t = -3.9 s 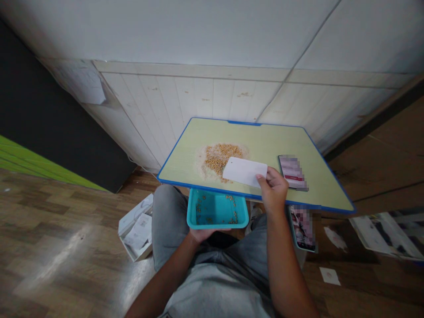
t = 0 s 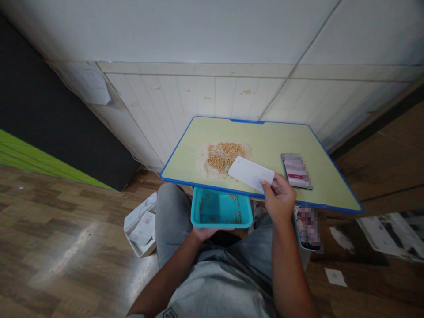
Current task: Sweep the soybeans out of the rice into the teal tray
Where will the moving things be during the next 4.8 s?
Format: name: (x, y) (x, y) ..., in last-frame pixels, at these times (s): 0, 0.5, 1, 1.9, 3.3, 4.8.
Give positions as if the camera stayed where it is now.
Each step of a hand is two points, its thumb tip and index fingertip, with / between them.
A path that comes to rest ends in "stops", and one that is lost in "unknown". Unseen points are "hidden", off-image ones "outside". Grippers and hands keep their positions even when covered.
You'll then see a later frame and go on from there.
white plastic scraper card: (251, 174) (248, 178) (242, 182) (244, 182) (250, 170) (241, 178)
right hand: (261, 179)/(262, 176) (258, 181)/(259, 179) (253, 184)/(253, 182) (254, 184)/(253, 181) (259, 173)/(260, 171) (251, 178)/(250, 175)

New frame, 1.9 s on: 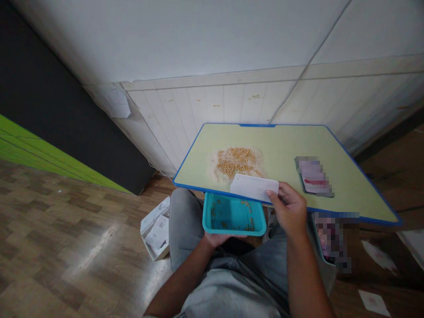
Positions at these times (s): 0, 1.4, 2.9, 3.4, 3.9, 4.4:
white plastic scraper card: (254, 188) (261, 175) (251, 184) (255, 180) (265, 173) (263, 176)
right hand: (266, 190)/(265, 187) (271, 179)/(271, 176) (262, 184)/(261, 180) (266, 182)/(265, 179) (275, 177)/(278, 174) (272, 179)/(275, 178)

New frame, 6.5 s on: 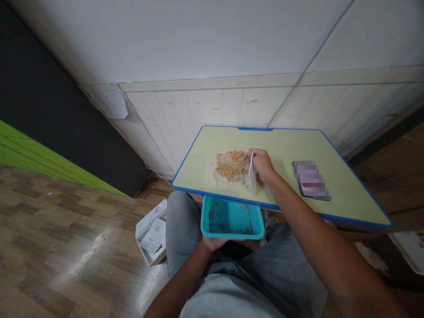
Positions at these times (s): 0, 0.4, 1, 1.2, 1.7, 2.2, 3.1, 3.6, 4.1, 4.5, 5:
white plastic scraper card: (252, 173) (274, 163) (252, 158) (249, 158) (245, 157) (261, 157) (270, 138) (248, 150) (248, 152) (234, 159) (223, 161)
pile of soybeans and rice: (233, 165) (234, 166) (232, 167) (232, 167) (231, 166) (231, 167) (231, 167) (231, 166) (231, 166) (228, 167) (224, 169)
right hand: (250, 160)/(251, 161) (265, 151)/(268, 151) (241, 149)/(245, 147) (238, 149)/(241, 149) (235, 148)/(238, 147) (250, 145)/(254, 145) (274, 141)/(278, 138) (253, 156)/(255, 155) (253, 159)/(257, 158) (239, 167)/(237, 166) (229, 168)/(226, 167)

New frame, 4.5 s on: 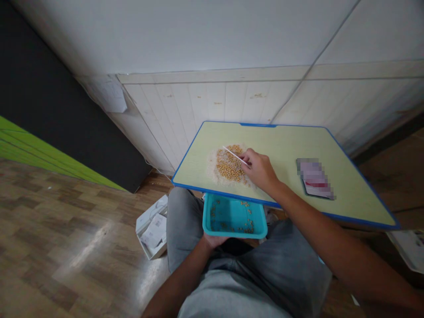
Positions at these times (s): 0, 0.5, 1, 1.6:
white plastic scraper card: (237, 156) (225, 158) (234, 142) (235, 151)
right hand: (242, 164)/(240, 163) (231, 165)/(228, 164) (242, 141)/(244, 136) (238, 142)/(237, 141)

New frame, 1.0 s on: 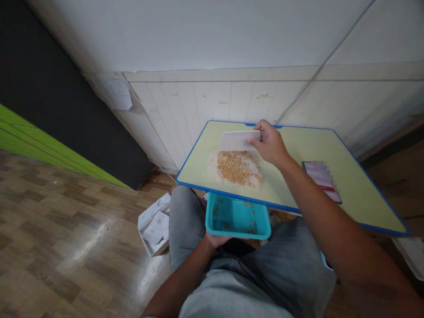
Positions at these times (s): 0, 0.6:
white plastic scraper card: (240, 141) (240, 151)
right hand: (248, 141)/(250, 136) (243, 142)/(243, 141)

